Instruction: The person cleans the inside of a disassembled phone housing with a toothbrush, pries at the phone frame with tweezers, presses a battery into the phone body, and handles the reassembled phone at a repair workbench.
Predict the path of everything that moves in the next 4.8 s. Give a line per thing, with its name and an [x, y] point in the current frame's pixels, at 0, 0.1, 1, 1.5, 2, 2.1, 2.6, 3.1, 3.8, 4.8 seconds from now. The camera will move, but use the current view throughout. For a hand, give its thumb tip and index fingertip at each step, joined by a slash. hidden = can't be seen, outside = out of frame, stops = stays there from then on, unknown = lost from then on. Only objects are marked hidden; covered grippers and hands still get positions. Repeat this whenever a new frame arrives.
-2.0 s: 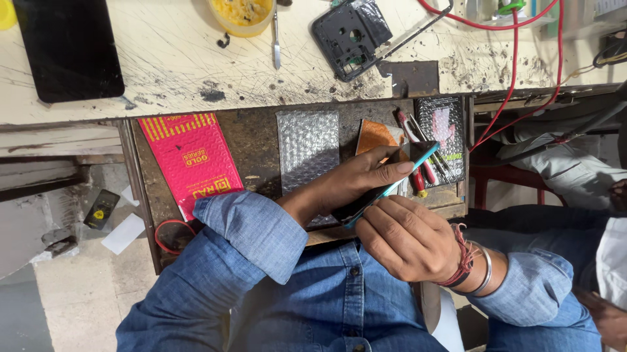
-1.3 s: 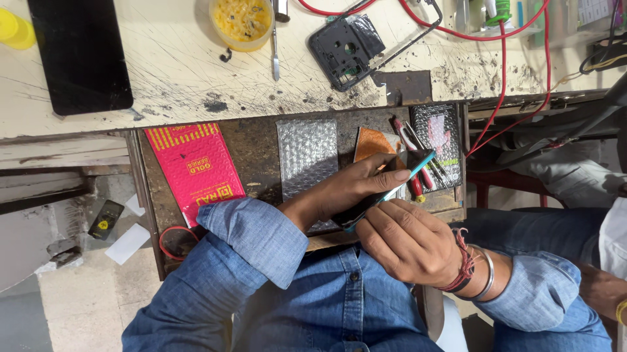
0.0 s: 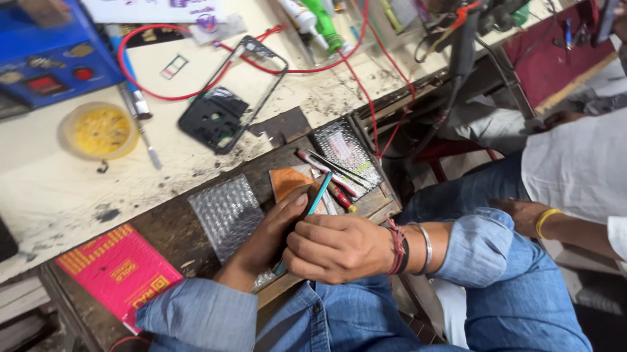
teal smartphone with black screen: [305, 219] [306, 220] [301, 225] [300, 226] [301, 225] [300, 226] [298, 228] stops
left hand: [305, 196]/[326, 194] [301, 198]/[325, 194] [292, 199]/[316, 198] [290, 200]/[315, 193] [291, 199]/[315, 193] [290, 199]/[314, 192] [292, 199]/[318, 195] [294, 199]/[318, 194] [296, 200]/[321, 194] [290, 201]/[318, 198]
right hand: [299, 254]/[287, 248] [293, 260]/[289, 250] [297, 247]/[296, 236] [302, 233]/[299, 223] [303, 226]/[305, 219] [303, 225]/[303, 219] [300, 227]/[304, 217] [296, 238]/[306, 213] [297, 234]/[310, 208] [309, 237]/[300, 226]

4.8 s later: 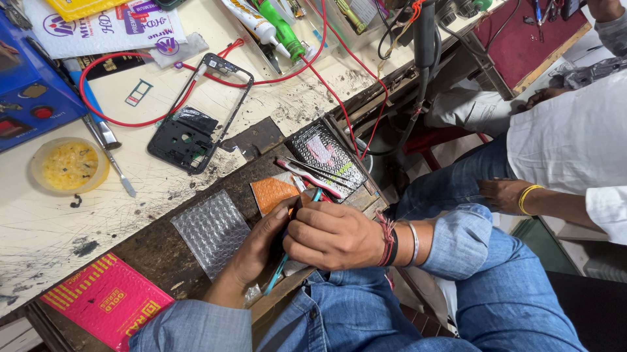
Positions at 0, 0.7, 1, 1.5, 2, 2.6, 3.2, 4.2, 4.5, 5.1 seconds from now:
teal smartphone with black screen: [288, 240] [291, 242] [295, 241] [306, 242] [314, 229] [319, 233] [336, 220] [330, 212] [327, 216] [324, 214]
left hand: [279, 210]/[308, 203] [287, 211]/[307, 200] [291, 215]/[311, 201] [306, 212]/[328, 201] [313, 207]/[334, 193] [317, 214]/[338, 197] [329, 259]/[336, 195] [331, 247]/[333, 194] [323, 232]/[332, 192] [320, 214]/[329, 196]
right hand: [299, 244]/[288, 235] [298, 228]/[299, 217] [302, 229]/[304, 212] [307, 238]/[312, 205] [335, 188]/[343, 174] [332, 211]/[330, 187] [361, 205]/[361, 188] [350, 211]/[372, 193] [346, 202]/[366, 186] [344, 218]/[328, 216]

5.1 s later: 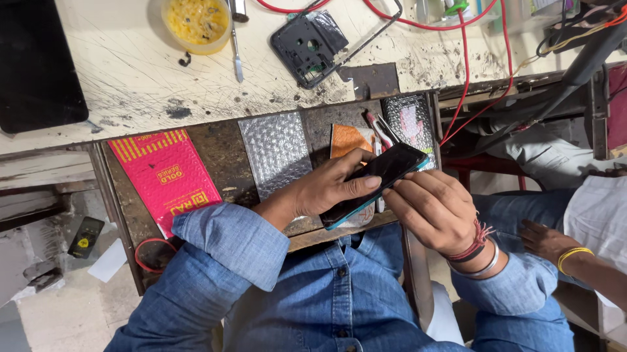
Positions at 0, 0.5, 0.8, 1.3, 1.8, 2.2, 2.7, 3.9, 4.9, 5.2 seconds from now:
teal smartphone with black screen: [376, 184] [371, 178] [370, 176] [374, 178] [373, 178] [352, 182] [346, 184] [342, 179] [356, 186] [354, 178]
left hand: [375, 182]/[380, 170] [370, 215]/[371, 161] [371, 203]/[374, 160] [374, 196]/[377, 162] [375, 193]/[373, 161] [355, 193]/[362, 165] [342, 190]/[362, 167] [338, 183]/[356, 177] [349, 193]/[372, 168] [348, 186]/[370, 165]
right hand: [396, 196]/[386, 188] [395, 197]/[384, 184] [397, 181]/[397, 166] [395, 177]/[408, 164] [391, 177]/[409, 162] [380, 180]/[398, 160] [367, 179]/[396, 158] [362, 177]/[396, 150] [416, 144]/[411, 147] [431, 143]/[403, 137]

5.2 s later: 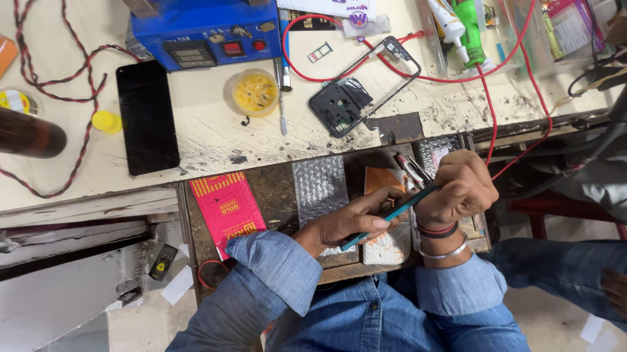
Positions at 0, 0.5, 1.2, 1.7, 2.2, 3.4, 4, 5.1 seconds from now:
teal smartphone with black screen: [389, 215] [393, 212] [398, 201] [391, 202] [394, 207] [394, 196] stops
left hand: [383, 222]/[408, 203] [387, 218]/[410, 199] [394, 205]/[414, 193] [385, 208]/[407, 193] [389, 211]/[408, 198] [388, 203]/[403, 198] [388, 203]/[408, 194] [384, 201]/[410, 188]
right hand: [459, 182]/[437, 177] [463, 163]/[440, 174] [466, 146]/[439, 164] [462, 151]/[436, 161] [458, 158]/[442, 163] [457, 135]/[438, 157] [448, 140]/[441, 155] [466, 144]/[438, 154]

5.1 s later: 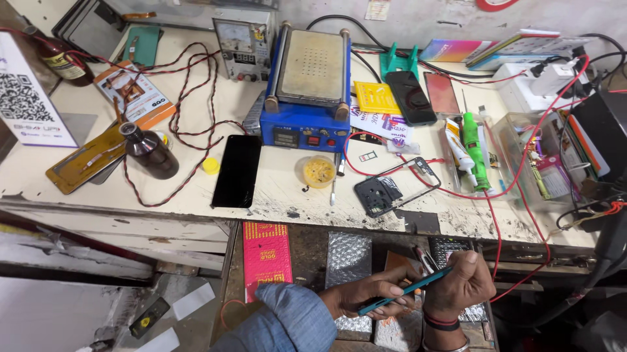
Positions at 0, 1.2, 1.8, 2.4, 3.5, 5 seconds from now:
teal smartphone with black screen: [407, 289] [414, 292] [429, 296] [423, 294] [420, 298] [411, 304]
left hand: [396, 291]/[421, 287] [404, 292]/[431, 288] [418, 302]/[434, 285] [412, 298]/[435, 283] [404, 302]/[429, 289] [392, 322]/[409, 288]
right hand: [476, 252]/[450, 258] [489, 254]/[459, 271] [449, 272]/[449, 273] [447, 269]/[448, 273] [453, 272]/[445, 278] [463, 272]/[433, 284]

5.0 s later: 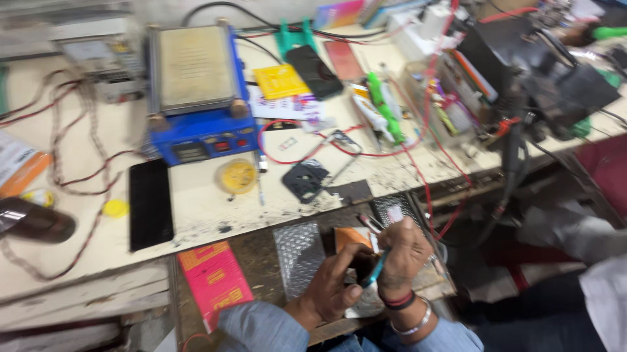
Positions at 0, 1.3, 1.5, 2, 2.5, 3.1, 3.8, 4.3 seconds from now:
teal smartphone with black screen: [374, 268] [354, 276] [354, 277] [371, 283] [360, 280] [370, 255] [379, 252] [381, 252]
left hand: [360, 293]/[369, 254] [342, 298]/[349, 253] [342, 300]/[348, 254] [358, 310]/[357, 255] [352, 301]/[358, 251] [358, 274]/[375, 242] [367, 275]/[381, 240] [370, 274]/[384, 239]
right hand: [411, 221]/[390, 241] [385, 226]/[371, 249] [385, 226]/[370, 250] [402, 229]/[384, 253] [380, 231]/[377, 245] [371, 280]/[370, 262] [379, 276]/[376, 255] [383, 274]/[382, 256]

